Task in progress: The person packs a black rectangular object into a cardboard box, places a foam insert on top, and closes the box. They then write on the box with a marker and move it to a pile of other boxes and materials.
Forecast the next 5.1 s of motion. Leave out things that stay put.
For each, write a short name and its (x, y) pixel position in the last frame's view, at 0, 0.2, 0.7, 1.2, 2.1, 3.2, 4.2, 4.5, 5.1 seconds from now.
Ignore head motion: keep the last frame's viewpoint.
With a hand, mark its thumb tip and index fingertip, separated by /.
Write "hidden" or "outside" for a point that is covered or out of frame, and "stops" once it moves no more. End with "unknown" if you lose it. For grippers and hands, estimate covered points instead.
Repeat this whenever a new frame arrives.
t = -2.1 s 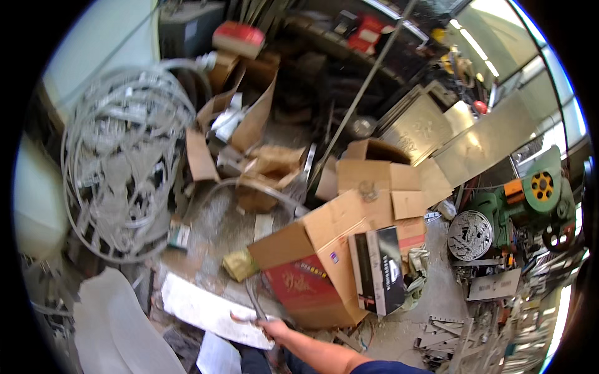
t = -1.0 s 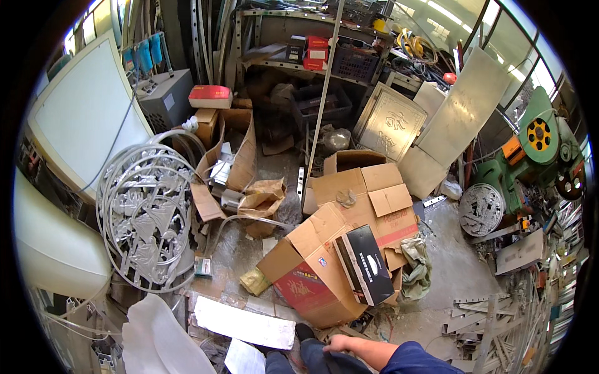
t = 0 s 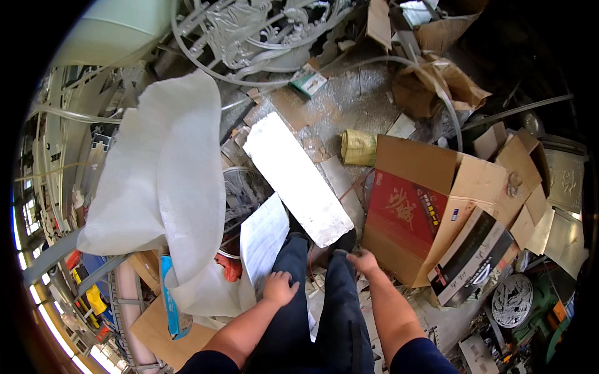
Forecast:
white foam block: (298, 180) (298, 180) (293, 173) (323, 164) (353, 139) stops
yellow woven bag: (358, 148) (358, 148) (358, 148) (358, 148) (358, 148) (401, 86) (437, 139) hidden hidden
small green and white box: (308, 81) (308, 81) (308, 81) (308, 81) (308, 81) (315, 76) (340, 83) (392, 116) hidden
left hand: (298, 284)/(289, 281) (299, 285)/(292, 281) (307, 210)/(301, 214) (342, 201)/(321, 199) (345, 219)/(337, 218) (308, 88)/(305, 83) (315, 121)/(303, 104) (379, 132)/(371, 121) (413, 124)/(395, 119)
right hand: (348, 257)/(357, 253) (342, 229)/(357, 222) (328, 207)/(346, 193) (362, 200)/(375, 190) (387, 205)/(399, 199) (415, 95)/(420, 91) (439, 157)/(434, 159) (488, 147)/(470, 149) (412, 276)/(411, 277)

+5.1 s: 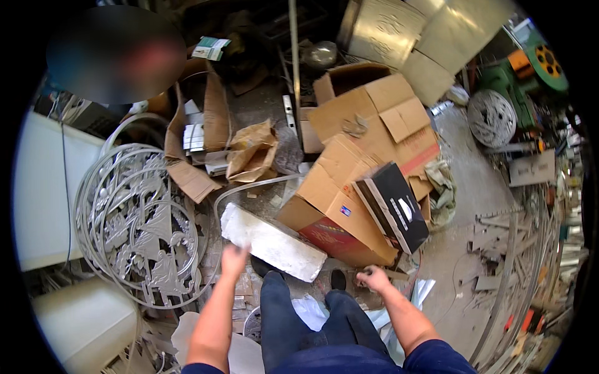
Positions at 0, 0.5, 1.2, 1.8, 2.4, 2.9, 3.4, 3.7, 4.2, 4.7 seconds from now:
black and white product box: (392, 208) (396, 211) (308, 266) (242, 241) (245, 233) (245, 223) (244, 224) (243, 232) stops
large cardboard box with red panel: (332, 206) (332, 206) (332, 206) (332, 206) (332, 206) (332, 206) (332, 206) (332, 206) (332, 206) (345, 208)
left hand: (249, 248)/(244, 254) (259, 357)/(258, 360) (283, 351)/(283, 351) (286, 370)/(288, 372) (281, 364)/(283, 366) (267, 342)/(267, 341) (223, 228)/(223, 234) (229, 243)/(216, 245) (259, 306)/(248, 307) (300, 352)/(300, 355)
right hand: (360, 276)/(367, 271) (399, 213)/(408, 202) (309, 261)/(320, 258) (247, 254)/(252, 247) (244, 226)/(242, 215) (268, 243)/(266, 222) (268, 208)/(276, 206) (266, 221)/(275, 207) (325, 307)/(330, 297) (400, 248)/(405, 254)

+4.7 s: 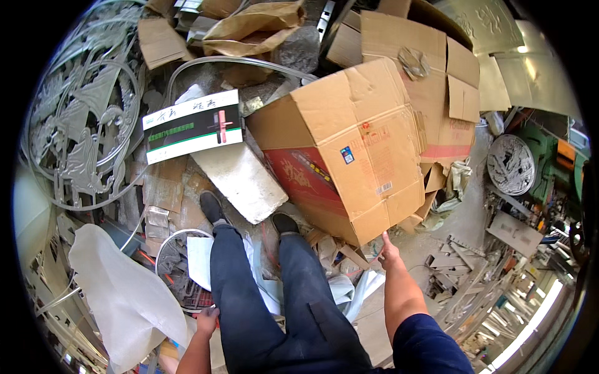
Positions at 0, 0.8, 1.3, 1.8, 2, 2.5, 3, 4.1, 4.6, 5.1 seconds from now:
large cardboard box with red panel: (342, 150) (455, 147) (427, 84) stops
brown cardboard piece: hidden hidden (405, 224) (405, 224) (401, 225) (361, 224) hidden hidden hidden hidden
left hand: (216, 310)/(215, 312) (207, 304)/(205, 303) (196, 332)/(194, 329) (208, 344)/(208, 340) (219, 348)/(219, 344) (249, 362)/(248, 358) (307, 355)/(314, 352) (410, 322)/(416, 312) (409, 311)/(412, 304) (413, 351)/(414, 347)
right hand: (382, 232)/(382, 240) (519, 232)/(520, 215) (500, 201)/(499, 194) (402, 276)/(402, 270) (427, 248)/(423, 247) (367, 257)/(366, 249) (317, 275)/(317, 263) (205, 335)/(204, 325) (277, 355)/(275, 348) (332, 364)/(328, 360)

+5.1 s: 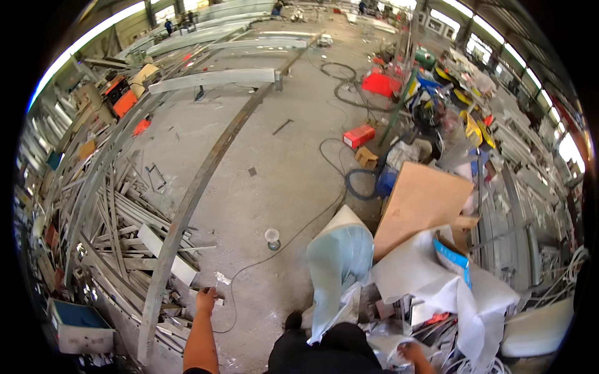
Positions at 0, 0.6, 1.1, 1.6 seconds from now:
flat blue carton: (453, 259) (453, 259) (453, 259) (441, 252)
left hand: (214, 291)/(214, 294) (244, 295)/(241, 297) (277, 249)/(269, 246) (268, 245)/(263, 243)
right hand: (397, 347)/(398, 347) outside (410, 323)/(402, 330) (467, 248)/(463, 264)

